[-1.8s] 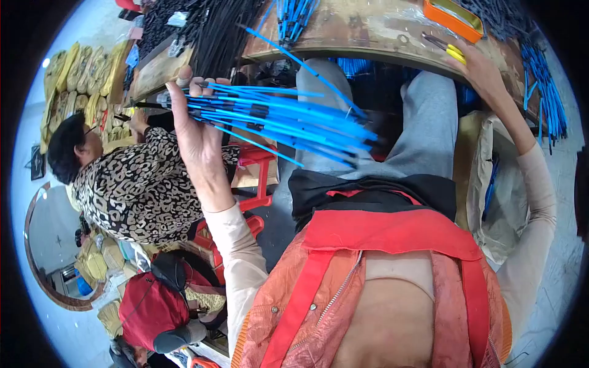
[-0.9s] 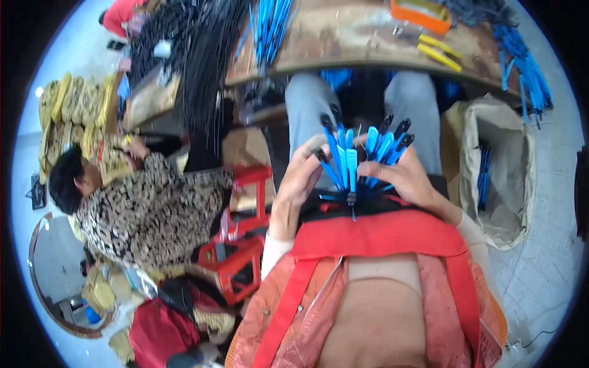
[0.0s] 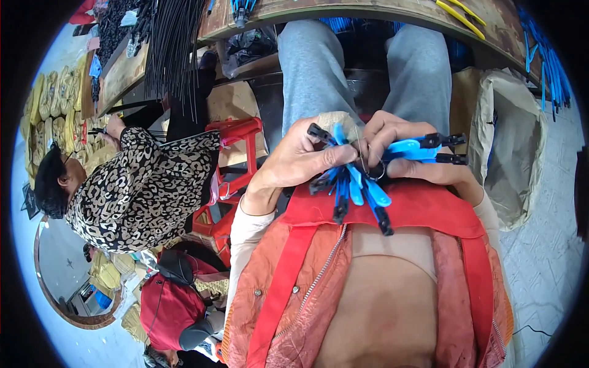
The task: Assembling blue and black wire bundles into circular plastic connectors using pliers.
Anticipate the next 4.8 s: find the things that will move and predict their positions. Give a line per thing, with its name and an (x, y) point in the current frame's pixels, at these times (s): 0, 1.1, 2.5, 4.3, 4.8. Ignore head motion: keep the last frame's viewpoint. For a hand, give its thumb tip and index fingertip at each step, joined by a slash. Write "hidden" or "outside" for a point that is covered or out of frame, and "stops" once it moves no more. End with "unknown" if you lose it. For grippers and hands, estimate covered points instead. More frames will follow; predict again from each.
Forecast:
wired bundle of blue and black ribs: (373, 166) (371, 115) (368, 106) (373, 142) (375, 137)
gray circular plastic connector: hidden hidden (371, 35) (373, 130) (376, 129)
left hand: (355, 155)/(356, 148) (366, 136)/(360, 120) (360, 121)/(364, 103) (358, 151)/(353, 125) (357, 145)/(358, 120)
right hand: (391, 177)/(382, 168) (382, 121)/(377, 111) (376, 22)/(370, 23) (377, 119)/(373, 116) (384, 125)/(373, 115)

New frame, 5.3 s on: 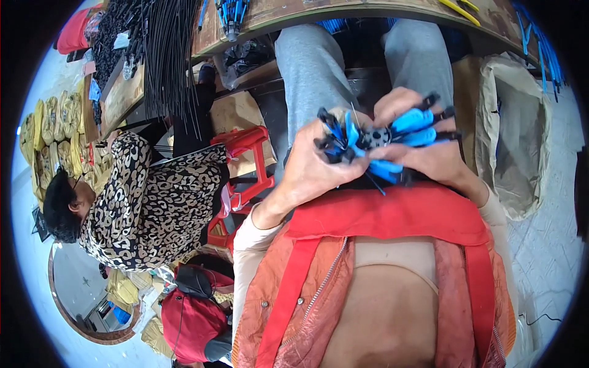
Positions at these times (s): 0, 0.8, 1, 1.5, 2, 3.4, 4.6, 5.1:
yellow-handled pliers: (458, 9) (458, 9) (458, 9) (458, 9) (458, 9) (458, 9) (458, 9) outside
wired bundle of blue and black ribs: (377, 143) (388, 167) (386, 155) (383, 165) (386, 154) (356, 42) (329, 62) (311, 51)
gray circular plastic connector: (375, 139) (382, 161) (387, 150) (379, 162) (383, 151) (349, 32) (324, 60) (304, 51)
left hand: (361, 156)/(357, 130) (364, 160)/(370, 141) (361, 146)/(360, 133) (369, 146)/(370, 135) (365, 147)/(370, 133) (352, 48)/(327, 31) (333, 65)/(330, 49) (329, 53)/(320, 45)
right hand: (379, 162)/(378, 130) (388, 174)/(384, 146) (392, 171)/(390, 141) (386, 173)/(382, 148) (387, 166)/(380, 140) (357, 44)/(356, 19) (361, 71)/(362, 70) outside

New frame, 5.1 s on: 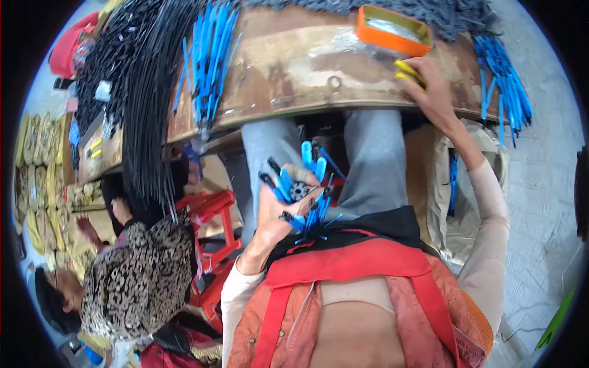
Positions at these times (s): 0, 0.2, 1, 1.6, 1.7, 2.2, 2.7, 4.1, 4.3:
yellow-handled pliers: (405, 70) (403, 147) (355, 289) (348, 286) (357, 296) (360, 293) (340, 291) (364, 307) (353, 320)
wired bundle of blue and black ribs: (304, 191) (302, 199) (324, 274) (317, 260) (320, 261) (320, 259) (310, 267) (342, 273) (335, 270)
gray circular plastic connector: (298, 190) (297, 196) (317, 277) (310, 263) (316, 265) (314, 261) (307, 270) (334, 276) (326, 277)
left hand: (318, 196)/(311, 185) (324, 201)/(313, 188) (338, 291)/(334, 272) (332, 278)/(333, 257) (330, 281)/(335, 264) (329, 275)/(336, 261) (324, 285)/(326, 267) (343, 288)/(340, 279) (342, 285)/(342, 276)
right hand: (408, 81)/(406, 64) (396, 150)/(383, 148) (373, 271)/(360, 263) (372, 276)/(366, 258) (369, 303)/(365, 284) (366, 297)/(366, 277) (350, 280)/(354, 278) (371, 295)/(378, 277) (364, 295)/(373, 278)

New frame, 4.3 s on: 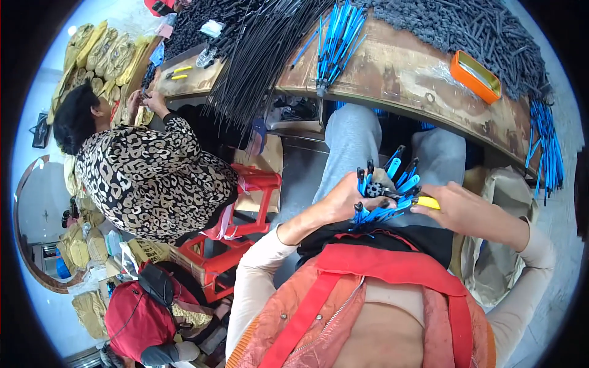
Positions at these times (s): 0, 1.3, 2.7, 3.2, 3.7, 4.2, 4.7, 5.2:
yellow-handled pliers: (416, 200) (543, 137) stops
wired bundle of blue and black ribs: (385, 191) hidden (385, 46) stops
loose bunch of blue and black ribs: hidden hidden (513, 156) (494, 134) (482, 142) (503, 174) (514, 174) (503, 162)
left hand: (391, 207)/(393, 193) (476, 51)/(488, 46) (524, 127)/(522, 123) (503, 115)/(506, 113) (494, 108)/(493, 104) (524, 158)/(521, 158) (528, 155)/(526, 151) (520, 145)/(518, 141)
right hand: (420, 211)/(428, 200) (542, 137)/(543, 135) (517, 158)/(511, 161) (539, 134)/(543, 134) (539, 145)/(541, 143) (557, 223)/(554, 220) (522, 187)/(517, 187) (548, 190)/(541, 186)

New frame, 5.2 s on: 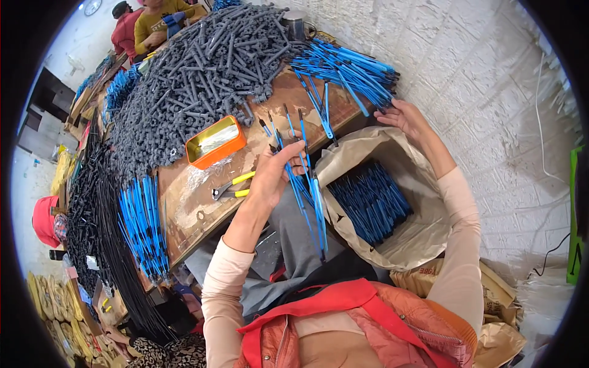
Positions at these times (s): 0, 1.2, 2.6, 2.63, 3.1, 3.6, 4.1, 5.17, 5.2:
loose bunch of blue and black ribs: (299, 179) (284, 142) (286, 151) (285, 151) (293, 143) (286, 154) (283, 154) (288, 162) (286, 163)
left hand: (300, 143)/(299, 137) (264, 94)/(266, 89) (279, 110)/(278, 107) (279, 111)/(278, 108) (274, 100)/(278, 99) (272, 110)/(275, 109) (270, 116)/(272, 109) (277, 126)/(280, 126) (274, 127)/(278, 127)
right hand: (395, 98)/(386, 104) (370, 149)/(366, 153) (339, 61)/(338, 67) (338, 64)/(336, 70) (306, 117)/(307, 119) (323, 57)/(331, 55) (342, 54)/(352, 60) (317, 118)/(319, 111) (321, 119)/(321, 108)

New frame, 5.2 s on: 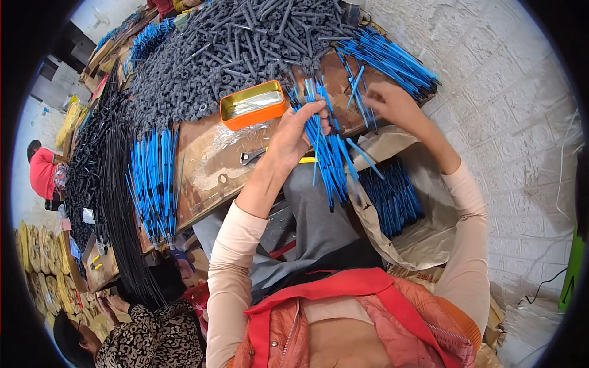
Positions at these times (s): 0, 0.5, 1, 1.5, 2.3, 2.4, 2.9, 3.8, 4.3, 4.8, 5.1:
loose bunch of blue and black ribs: (325, 143) (326, 141) (344, 135) (349, 143) (232, 215) (229, 214) (230, 196) (210, 241) (221, 239) (220, 206) (223, 205)
left hand: (320, 104)/(322, 105) (325, 104)/(326, 98) (324, 81)/(333, 83) (355, 97)/(345, 93) (227, 190)/(224, 177) (220, 186)/(217, 175) (214, 166)/(212, 151) (200, 219)/(193, 210) (233, 236)/(223, 224) (208, 193)/(225, 179) (232, 200)/(230, 185)
right hand: (362, 107)/(363, 96) (410, 99)/(413, 96) (415, 152)/(409, 160) (412, 182)/(404, 193) (385, 81)/(389, 80) (393, 77)/(397, 76) (346, 170)/(336, 171) (287, 232)/(285, 237) (297, 225)/(297, 218) (262, 95)/(260, 91) (252, 90)/(253, 85)

